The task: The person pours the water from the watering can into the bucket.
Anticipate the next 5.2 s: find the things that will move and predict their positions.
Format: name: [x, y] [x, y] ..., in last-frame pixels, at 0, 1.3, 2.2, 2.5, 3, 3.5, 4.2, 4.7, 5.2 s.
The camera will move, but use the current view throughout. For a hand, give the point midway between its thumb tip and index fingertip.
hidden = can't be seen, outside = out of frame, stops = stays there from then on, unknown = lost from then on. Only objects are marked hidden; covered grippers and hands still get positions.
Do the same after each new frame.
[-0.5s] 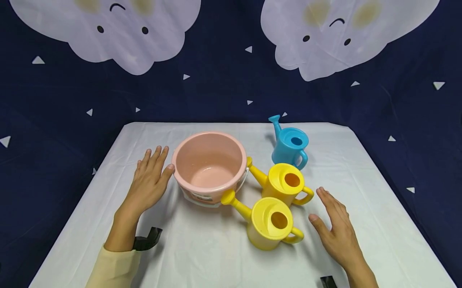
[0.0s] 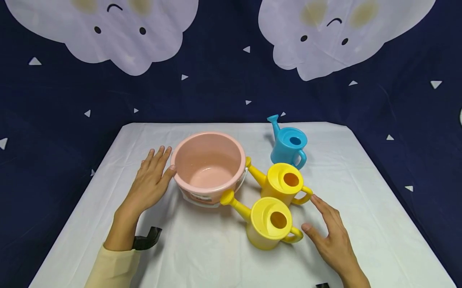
right hand: [308, 212] [296, 222] [293, 231] stops

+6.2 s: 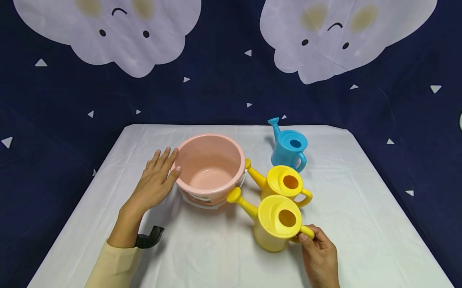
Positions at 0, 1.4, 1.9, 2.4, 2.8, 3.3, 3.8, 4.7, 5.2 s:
light yellow watering can: [276, 223] [292, 211] [293, 206] [294, 191] [294, 183] [293, 168] [289, 158] [283, 148] [281, 145]
right hand: [301, 230] [323, 217] [325, 212] [330, 197] [330, 185] [327, 168] [323, 157] [313, 143] [310, 138]

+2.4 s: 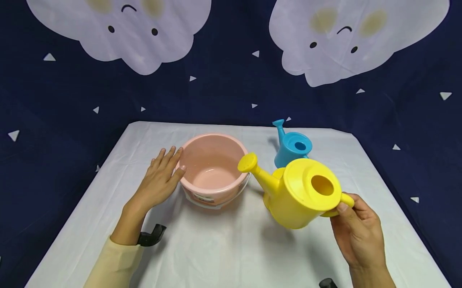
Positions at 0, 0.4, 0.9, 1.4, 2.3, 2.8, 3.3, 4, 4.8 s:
light yellow watering can: [300, 194] [301, 185] [300, 170] [296, 160] [290, 150] [288, 147] [287, 146] [284, 143] [283, 141]
right hand: [337, 201] [337, 189] [335, 171] [331, 161] [320, 146] [317, 141] [315, 138] [310, 133] [306, 128]

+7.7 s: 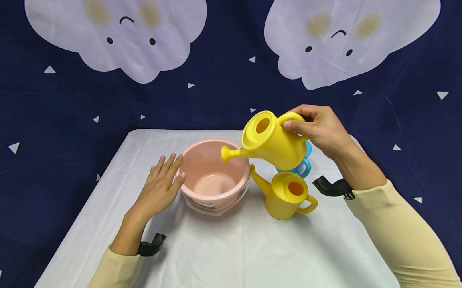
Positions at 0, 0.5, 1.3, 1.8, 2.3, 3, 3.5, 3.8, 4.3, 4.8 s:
right hand: [284, 123] [283, 122] [281, 119] [280, 119] [278, 119] [275, 117] [275, 116] [274, 116] stops

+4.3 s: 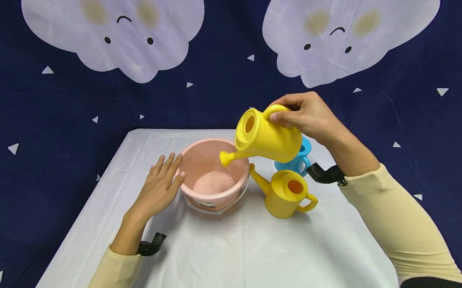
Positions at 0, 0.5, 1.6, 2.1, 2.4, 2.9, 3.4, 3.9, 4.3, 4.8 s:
right hand: [270, 114] [269, 113] [265, 113] [264, 113] [263, 113] [262, 113] stops

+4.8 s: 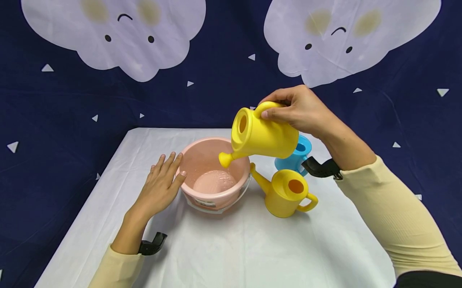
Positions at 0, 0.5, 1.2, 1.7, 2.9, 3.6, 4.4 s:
right hand: [260, 112] [258, 113] [255, 113] [255, 114] [255, 114] [262, 111] [272, 110]

